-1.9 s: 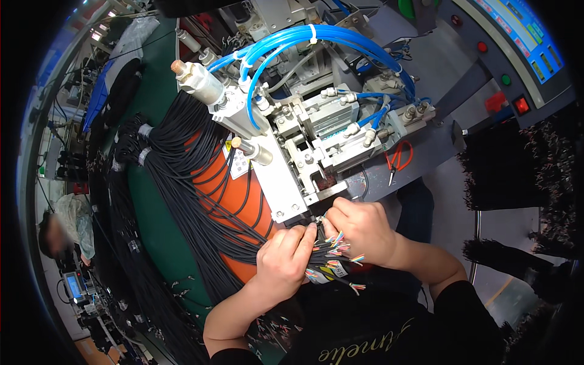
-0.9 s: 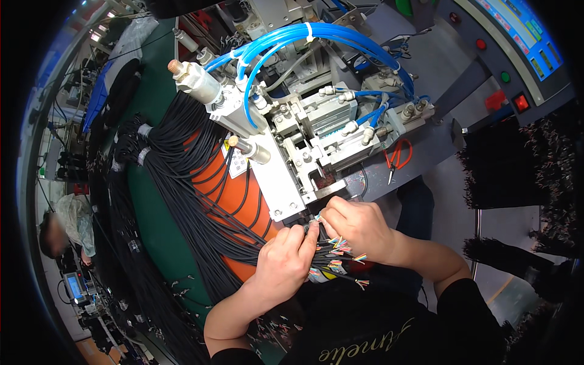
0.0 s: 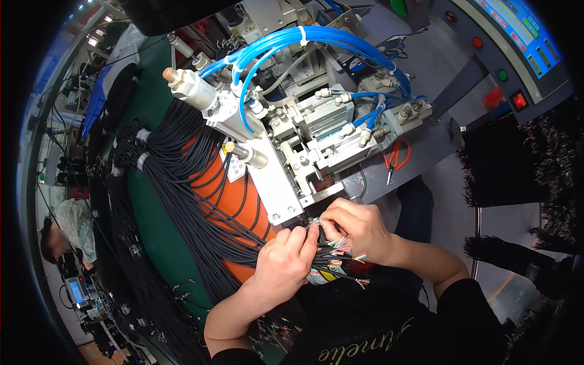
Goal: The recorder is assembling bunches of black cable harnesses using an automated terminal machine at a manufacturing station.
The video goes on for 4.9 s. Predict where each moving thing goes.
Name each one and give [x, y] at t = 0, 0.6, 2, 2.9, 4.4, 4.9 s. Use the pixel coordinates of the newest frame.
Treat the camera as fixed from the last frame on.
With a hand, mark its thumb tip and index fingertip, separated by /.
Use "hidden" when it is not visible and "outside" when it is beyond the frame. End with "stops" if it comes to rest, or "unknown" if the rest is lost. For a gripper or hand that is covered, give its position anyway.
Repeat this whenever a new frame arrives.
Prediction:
left hand: [306, 253]/[315, 224] [305, 249]/[314, 222] [312, 255]/[308, 235] [298, 254]/[305, 246] [307, 255]/[316, 226] [304, 249]/[313, 223]
right hand: [325, 222]/[327, 219] [325, 220]/[326, 215] [313, 237]/[305, 221] [318, 234]/[306, 231] [323, 226]/[324, 219] [323, 219]/[322, 215]

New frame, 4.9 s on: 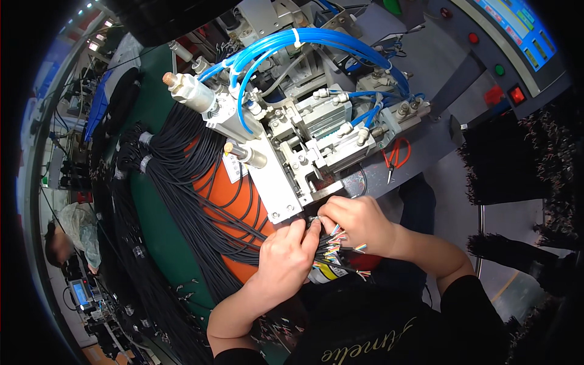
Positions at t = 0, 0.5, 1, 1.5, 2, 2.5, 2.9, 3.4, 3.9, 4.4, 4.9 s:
bunch of black cables with colored wire ends: [239, 248] [228, 240] [231, 246] [227, 247] [236, 243] stops
left hand: [306, 248]/[315, 222] [293, 258]/[291, 232] [304, 265]/[290, 232] [303, 264]/[289, 242] [311, 256]/[310, 241] [315, 252]/[309, 243] [305, 255]/[306, 240] [313, 253]/[310, 244] [315, 255]/[313, 244] [314, 253]/[309, 245] [318, 257]/[311, 245]
right hand: [324, 219]/[323, 214] [320, 222]/[323, 213] [317, 246]/[306, 231] [318, 237]/[310, 223] [316, 235]/[310, 229] [324, 237]/[317, 220] [321, 233]/[309, 232] [320, 231]/[316, 225] [327, 233]/[327, 226] [326, 238]/[325, 230] [324, 232]/[323, 230]

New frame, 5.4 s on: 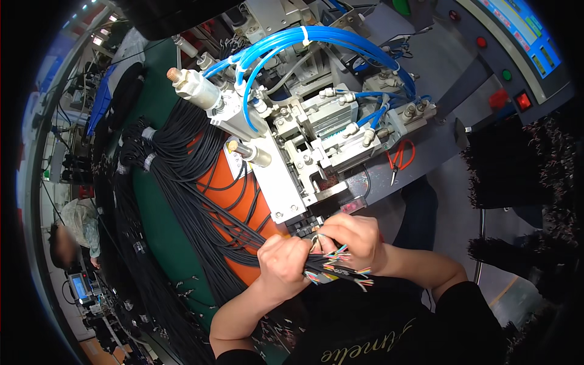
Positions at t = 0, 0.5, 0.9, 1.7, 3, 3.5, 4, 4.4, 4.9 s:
left hand: [319, 256]/[310, 248] [319, 253]/[310, 245] [312, 255]/[313, 237] [311, 252]/[320, 225] [310, 264]/[299, 246] [313, 257]/[311, 234] stops
right hand: [322, 239]/[319, 233] [324, 235]/[321, 231] [329, 235]/[333, 229] [331, 225]/[330, 219] [323, 236]/[315, 225] [324, 233]/[313, 221] [324, 238]/[311, 228] [324, 228]/[312, 227] [326, 232]/[312, 231]

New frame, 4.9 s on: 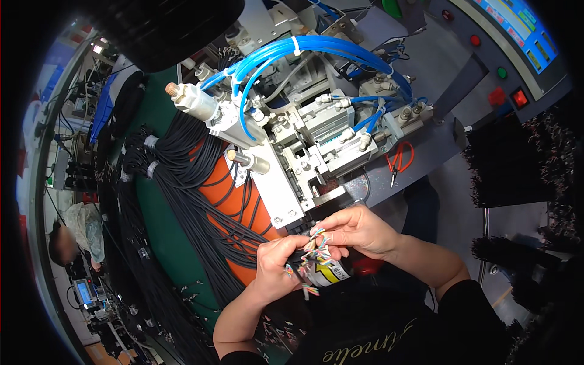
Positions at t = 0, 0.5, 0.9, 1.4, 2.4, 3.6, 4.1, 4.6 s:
left hand: [315, 256]/[310, 241] [306, 258]/[313, 242] [308, 257]/[312, 230] [310, 257]/[318, 229] [299, 254]/[295, 236] [315, 252]/[310, 244] [315, 252]/[312, 240] [300, 256]/[305, 248]
right hand: [325, 236]/[312, 235] [323, 238]/[316, 233] [328, 228]/[332, 225] [329, 231]/[330, 223] [318, 250]/[308, 235] [322, 238]/[312, 225] [328, 232]/[313, 234] [320, 240]/[307, 237]

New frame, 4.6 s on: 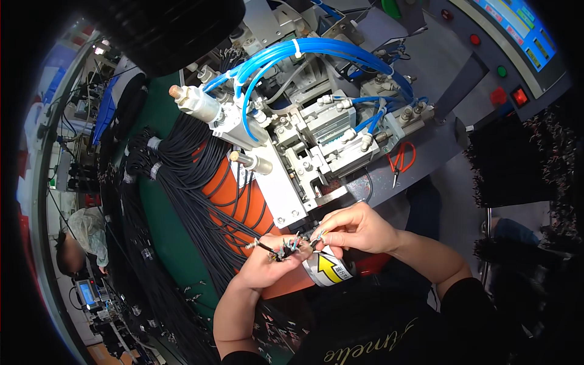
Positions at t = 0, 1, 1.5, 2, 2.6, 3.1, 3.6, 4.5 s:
bunch of black cables with colored wire ends: [235, 245] [240, 248] [245, 252] stops
left hand: [303, 257]/[308, 249] [314, 270]/[318, 252] [313, 265]/[312, 229] [313, 263]/[314, 228] [312, 263]/[321, 228] [310, 260]/[320, 226] [310, 260]/[319, 225] [308, 255]/[317, 225]
right hand: [322, 240]/[310, 238] [334, 245]/[336, 245] [331, 230]/[340, 228] [332, 229]/[339, 226] [332, 232]/[334, 224] [331, 229]/[335, 225] [330, 227]/[331, 222] [329, 222]/[332, 219]

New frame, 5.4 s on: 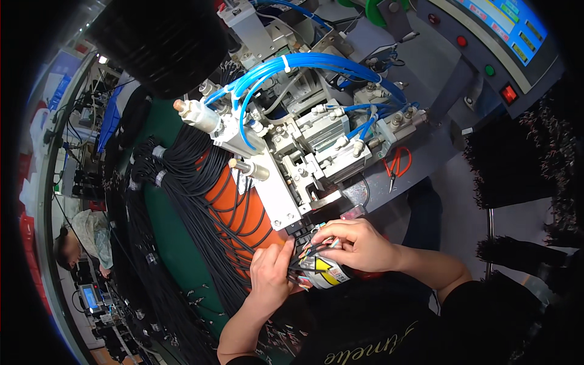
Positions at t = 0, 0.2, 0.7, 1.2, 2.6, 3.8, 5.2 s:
left hand: [291, 264]/[292, 240] [292, 264]/[289, 239] [305, 262]/[304, 242] [311, 260]/[312, 236] [317, 263]/[307, 247] [308, 261]/[312, 231] [304, 268]/[300, 247]
right hand: [321, 253]/[314, 239] [323, 255]/[315, 241] [319, 242]/[311, 233] [321, 231]/[313, 232] [325, 233]/[309, 234] [328, 234]/[329, 228] [311, 261]/[295, 243]

